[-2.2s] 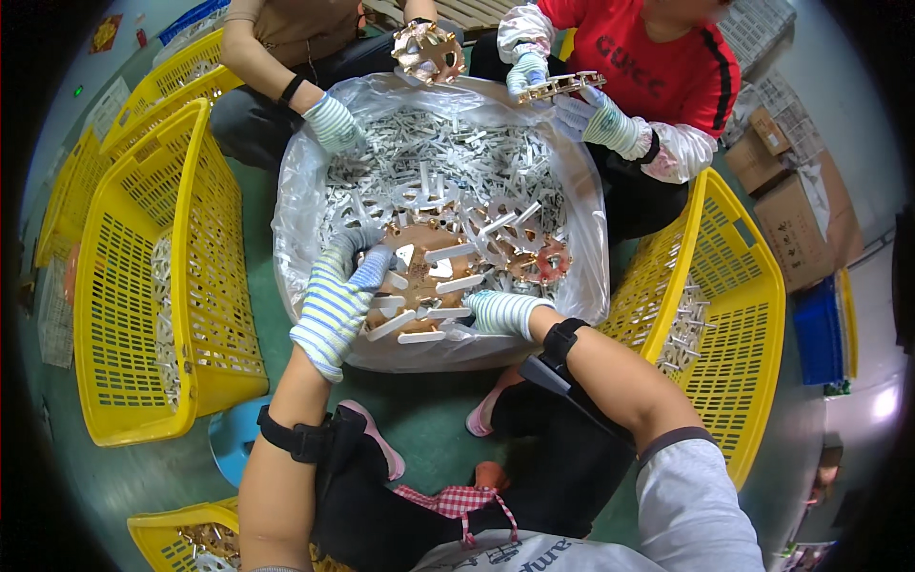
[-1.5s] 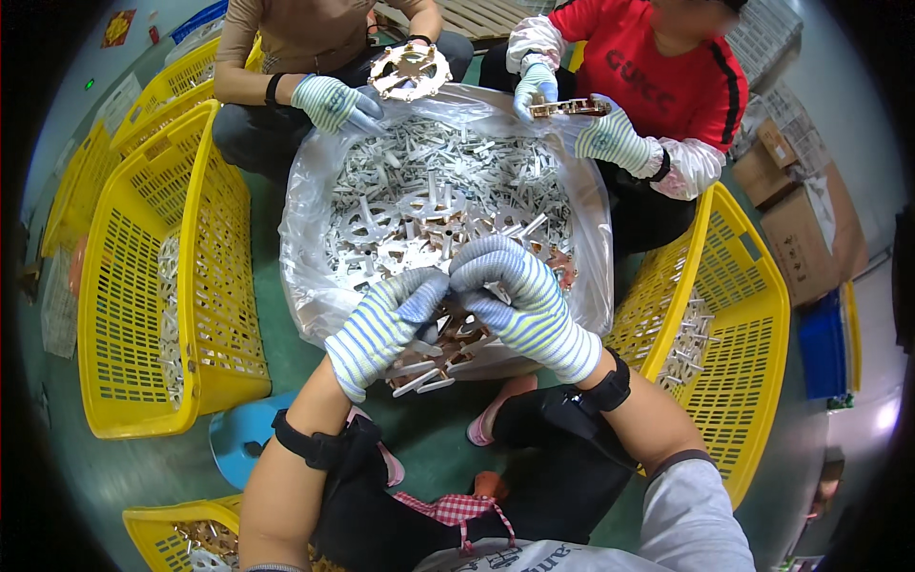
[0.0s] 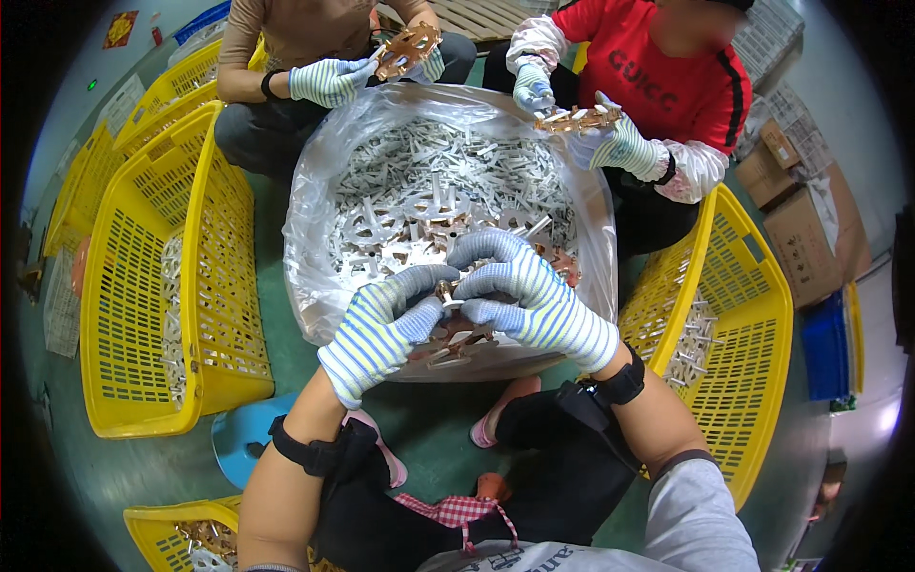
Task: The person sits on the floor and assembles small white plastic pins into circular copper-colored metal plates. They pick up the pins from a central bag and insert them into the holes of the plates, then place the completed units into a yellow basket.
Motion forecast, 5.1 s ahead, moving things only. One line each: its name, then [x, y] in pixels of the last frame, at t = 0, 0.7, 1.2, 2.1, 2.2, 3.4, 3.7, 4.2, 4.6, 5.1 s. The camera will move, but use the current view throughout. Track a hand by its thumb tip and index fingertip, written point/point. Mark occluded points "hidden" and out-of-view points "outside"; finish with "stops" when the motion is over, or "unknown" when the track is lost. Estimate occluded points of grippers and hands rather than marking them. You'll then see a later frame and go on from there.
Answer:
round copper plate: [452, 317] [455, 316] [449, 305] [450, 339] [450, 340] [459, 307] [465, 313] [459, 315] [457, 276] [465, 258]
left hand: [439, 307]/[451, 277] [449, 308]/[446, 289] [459, 325]/[453, 282] [435, 286]/[440, 279] [435, 286]/[441, 280] [407, 296]/[410, 252] [415, 310]/[410, 268] [412, 293]/[402, 273] [405, 289]/[406, 265] [408, 297]/[393, 233]
right hand: [468, 318]/[460, 293] [472, 318]/[465, 300] [468, 325]/[463, 307] [460, 311]/[450, 272] [462, 312]/[450, 276] [500, 289]/[489, 265] [504, 278]/[493, 256] [501, 283]/[487, 258] [505, 250]/[496, 224] [516, 235]/[507, 217]

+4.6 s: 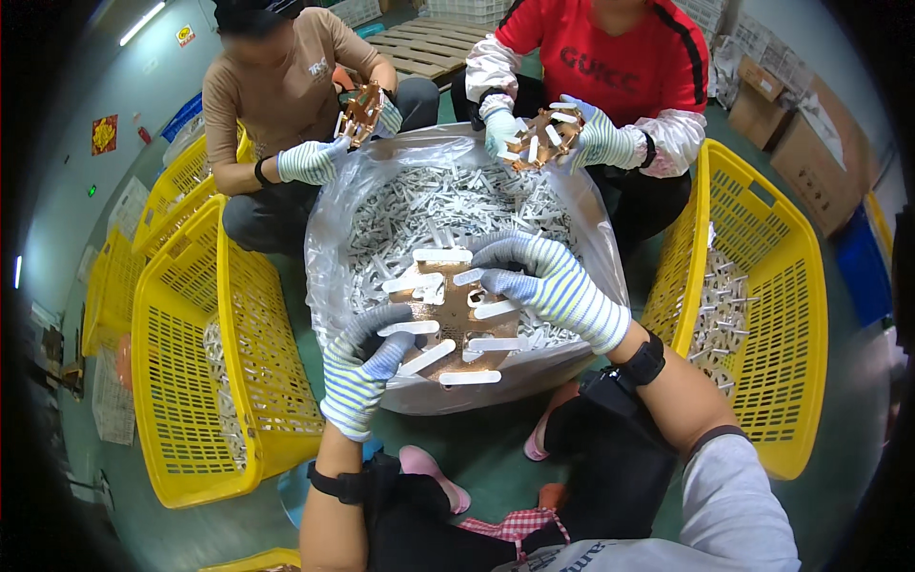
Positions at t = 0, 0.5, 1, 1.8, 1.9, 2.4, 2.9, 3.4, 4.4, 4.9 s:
round copper plate: [452, 315] [453, 298] [434, 290] [435, 287] [436, 288] [448, 298] [445, 305] [445, 366] hidden hidden
left hand: [409, 336]/[408, 315] [411, 342]/[388, 291] [405, 331]/[403, 311] [398, 329]/[402, 310] [402, 331]/[405, 314] [413, 338]/[416, 320] [403, 338]/[406, 323] [380, 361]/[393, 337] [227, 510]/[222, 491] outside
right hand: [487, 283]/[477, 261] [494, 267]/[485, 251] [488, 292]/[490, 250] [481, 308]/[477, 272] [481, 308]/[476, 280] [496, 280]/[495, 248] [495, 283]/[485, 263] [561, 417]/[522, 389] [740, 319]/[743, 314] [541, 421]/[532, 392]

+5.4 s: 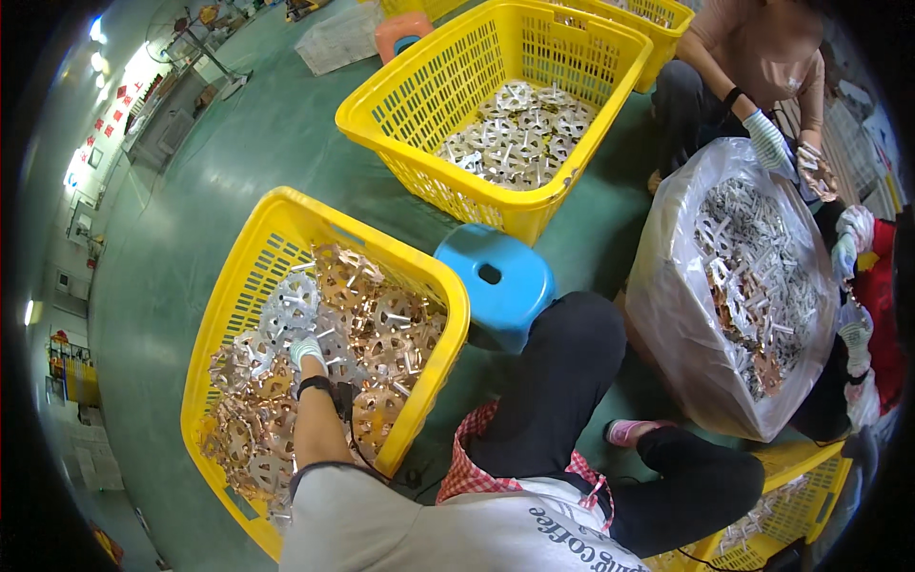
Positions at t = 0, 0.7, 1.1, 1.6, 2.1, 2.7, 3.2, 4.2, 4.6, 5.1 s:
round copper plate: hidden [780, 355] [762, 308] [743, 227] [760, 238] [755, 244] [755, 256] [733, 344] [732, 342] [762, 333]
left hand: [312, 325]/[310, 333] [782, 287]/[772, 271] [774, 258]/[774, 254] [730, 176]/[735, 173] [736, 172]/[742, 169] [740, 185]/[745, 183] [749, 197]/[752, 200] [768, 310]/[755, 317] [762, 325]/[751, 320] [774, 321]/[766, 310]
right hand: [722, 393]/[741, 359] [816, 338]/[804, 311] [787, 322]/[767, 324] [699, 318]/[695, 318] [648, 312]/[654, 282] [701, 332]/[694, 309] [717, 361]/[714, 341] [793, 327]/[781, 318] [780, 333]/[784, 309] [809, 348]/[808, 330]

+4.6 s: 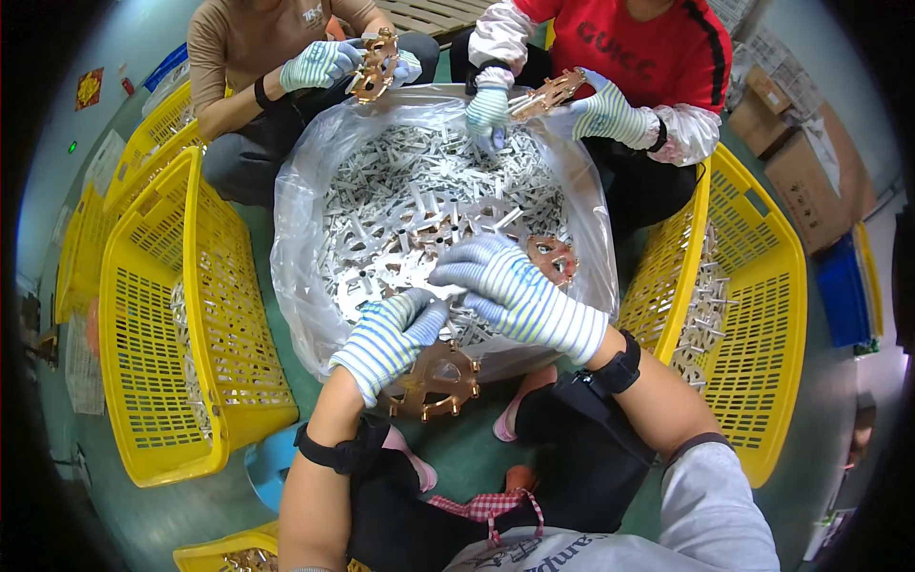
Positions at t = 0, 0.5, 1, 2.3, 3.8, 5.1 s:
round copper plate: [432, 366] [438, 336] [436, 331] [446, 344] [442, 325] [394, 290]
left hand: [440, 312]/[434, 309] [428, 320]/[423, 299] [426, 318]/[438, 285] [426, 298]/[423, 281] [430, 314]/[436, 282] [349, 273]/[355, 254]
right hand: [461, 303]/[440, 272] [491, 303]/[470, 281] [460, 328]/[450, 313] [466, 308]/[439, 269] [455, 329]/[449, 305] [489, 241]/[482, 220]

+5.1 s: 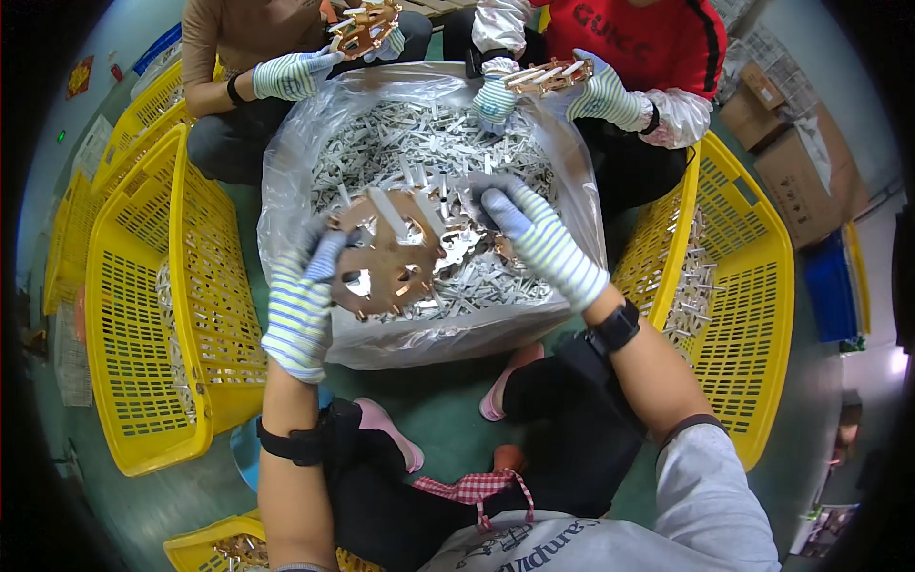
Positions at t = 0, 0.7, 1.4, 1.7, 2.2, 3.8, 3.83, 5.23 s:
round copper plate: [383, 253] [392, 287] [446, 313] [437, 290] [420, 279] [440, 312] [440, 312] [426, 268]
left hand: [338, 233]/[344, 217] [351, 241]/[360, 231] [435, 286]/[439, 265] [419, 274]/[429, 243] [442, 289]/[426, 249] [428, 274]/[429, 252] [427, 273]/[428, 251] [427, 284]/[427, 241]
right hand: [481, 206]/[473, 187] [485, 260]/[476, 254] [452, 270]/[454, 252] [445, 289]/[442, 272] [450, 299]/[436, 273] [458, 265]/[430, 242] [456, 265]/[430, 243] [437, 296]/[422, 273]

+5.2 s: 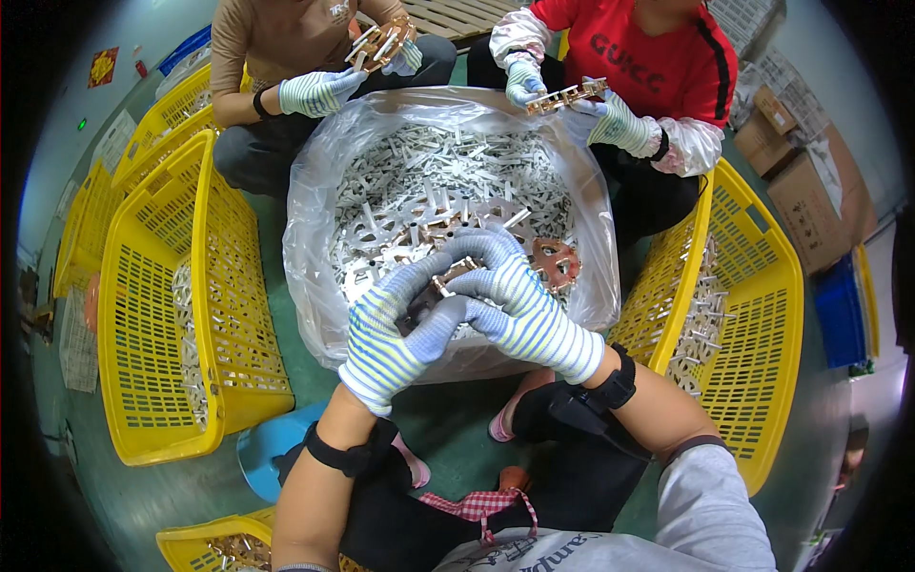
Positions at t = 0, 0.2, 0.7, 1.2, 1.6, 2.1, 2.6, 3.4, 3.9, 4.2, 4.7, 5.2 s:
round copper plate: [449, 289] [451, 289] [447, 328] [459, 275] [400, 240] [409, 281] [446, 315] [447, 301] [441, 288] [427, 284] [412, 296] [423, 304]
left hand: [449, 303]/[450, 264] [456, 299]/[449, 261] [438, 285]/[433, 275] [422, 273]/[409, 241] [354, 248]/[348, 220] [379, 258]/[385, 243] [424, 282]/[426, 269] [421, 283]/[432, 264] [452, 297]/[434, 271] [405, 261]/[397, 255] [375, 264]/[376, 255] [380, 267]/[384, 259]
right hand: [457, 314]/[445, 293] [453, 321]/[441, 300] [461, 287]/[451, 249] [499, 234]/[483, 219] [483, 275]/[471, 274] [499, 315]/[491, 309] [472, 287]/[461, 260] [459, 297]/[452, 283] [452, 312]/[442, 288] [482, 263]/[483, 258] [492, 336]/[482, 325] [493, 317]/[490, 310]

